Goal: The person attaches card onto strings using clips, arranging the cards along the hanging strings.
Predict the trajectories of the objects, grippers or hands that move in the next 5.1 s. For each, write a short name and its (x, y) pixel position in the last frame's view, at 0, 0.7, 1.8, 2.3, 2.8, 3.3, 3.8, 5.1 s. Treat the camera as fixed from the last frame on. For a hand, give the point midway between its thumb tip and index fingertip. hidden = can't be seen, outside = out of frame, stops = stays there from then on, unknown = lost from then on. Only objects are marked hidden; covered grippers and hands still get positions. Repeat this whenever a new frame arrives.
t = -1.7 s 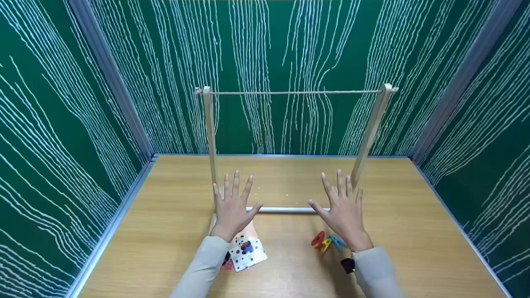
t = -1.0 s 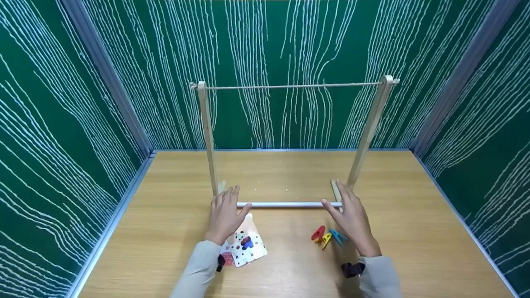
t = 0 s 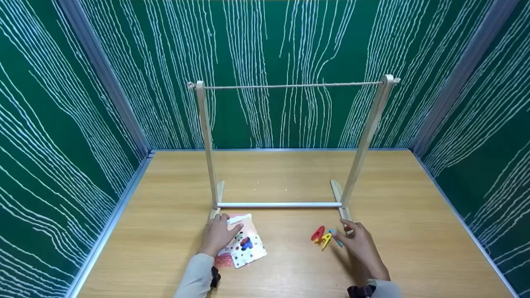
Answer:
peach panda card: (245, 242) (245, 241) (245, 242) (245, 242) (245, 243) (246, 241) (255, 232) (280, 185)
blue clothespin: (336, 237) (337, 235) (337, 237) (338, 236) (340, 237) (341, 237) (343, 234) (346, 195)
left hand: (247, 220) (243, 228) (242, 231) (242, 230) (241, 230) (239, 226) (245, 215) (272, 174)
right hand: (349, 224) (350, 234) (350, 239) (351, 239) (351, 238) (354, 238) (359, 231) (361, 187)

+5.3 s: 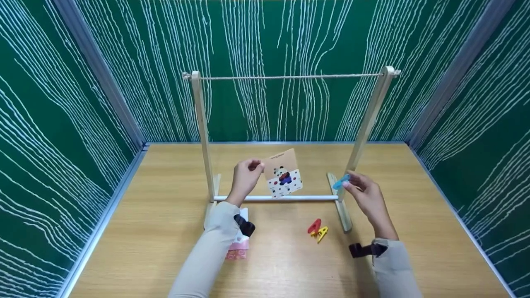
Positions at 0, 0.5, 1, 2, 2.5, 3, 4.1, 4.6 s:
peach panda card: (282, 173) (293, 160) (304, 147) (322, 116) (327, 110) (329, 105) stops
blue clothespin: (341, 182) (341, 164) (343, 144) (355, 98) (357, 81) (358, 71) (346, 79) (345, 80)
left hand: (274, 162) (285, 147) (296, 132) (310, 99) (316, 90) (318, 85) (323, 85) (325, 86)
right hand: (356, 174) (357, 156) (359, 137) (376, 90) (378, 73) (377, 62) (361, 68) (357, 71)

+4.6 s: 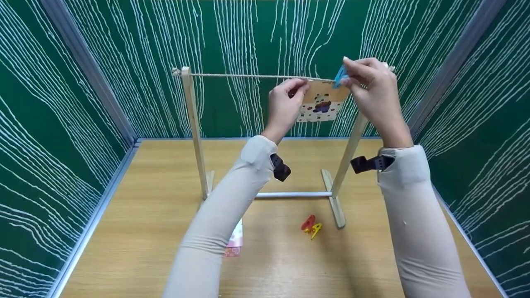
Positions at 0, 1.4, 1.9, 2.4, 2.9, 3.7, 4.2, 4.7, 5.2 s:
white and pink strawberry card: (236, 234) (236, 234) (236, 234) (236, 234) (236, 234) (236, 234) (236, 234) (236, 234) (220, 224)
left hand: (320, 82) (304, 100) (286, 120) (269, 142) (255, 164) (236, 190) (232, 196) (231, 204) (230, 209)
right hand: (353, 67) (358, 75) (352, 104) (346, 135) (340, 164) (330, 198) (323, 212) (319, 220) (318, 222)

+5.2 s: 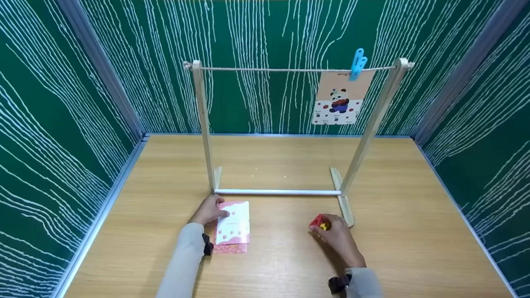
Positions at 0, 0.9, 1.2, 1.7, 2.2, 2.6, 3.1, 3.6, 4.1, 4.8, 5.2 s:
yellow clothespin: (324, 226) hidden hidden hidden hidden hidden hidden hidden hidden hidden (329, 237)

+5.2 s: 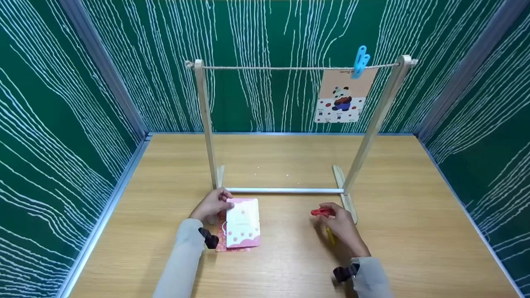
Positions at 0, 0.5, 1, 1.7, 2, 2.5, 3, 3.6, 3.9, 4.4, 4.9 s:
white and pink strawberry card: (243, 223) (246, 223) (252, 214) (264, 186) (267, 177) (273, 166) (279, 152) (287, 128) (290, 118) (293, 108) (295, 101)
red clothespin: (320, 213) (320, 205) (320, 194) (319, 182) (318, 172) (316, 158) (315, 140) (313, 113) (313, 103) (316, 84) (318, 72)
left hand: (243, 200) (247, 198) (255, 190) (262, 167) (265, 158) (270, 147) (275, 133) (282, 109) (284, 100) (287, 88) (287, 80)
right hand: (331, 210) (331, 201) (333, 190) (332, 175) (332, 165) (330, 151) (330, 133) (328, 107) (328, 96) (333, 78) (335, 66)

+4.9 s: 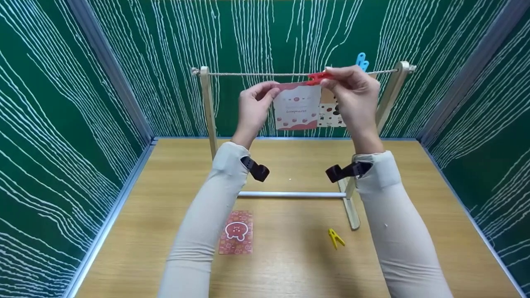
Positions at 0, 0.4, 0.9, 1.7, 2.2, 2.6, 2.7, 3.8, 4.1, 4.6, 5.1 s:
red clothespin: (319, 78) (317, 71) (312, 70) (308, 77) (306, 79) (307, 78) (307, 77) (308, 72) stops
left hand: (290, 85) (291, 81) (292, 78) (292, 80) (291, 82) (291, 81) (290, 82) (281, 89) (277, 98) (269, 118) (266, 145)
right hand: (335, 72) (335, 64) (329, 60) (319, 62) (318, 64) (318, 65) (319, 64) (332, 65) (339, 76) (341, 105) (337, 139)

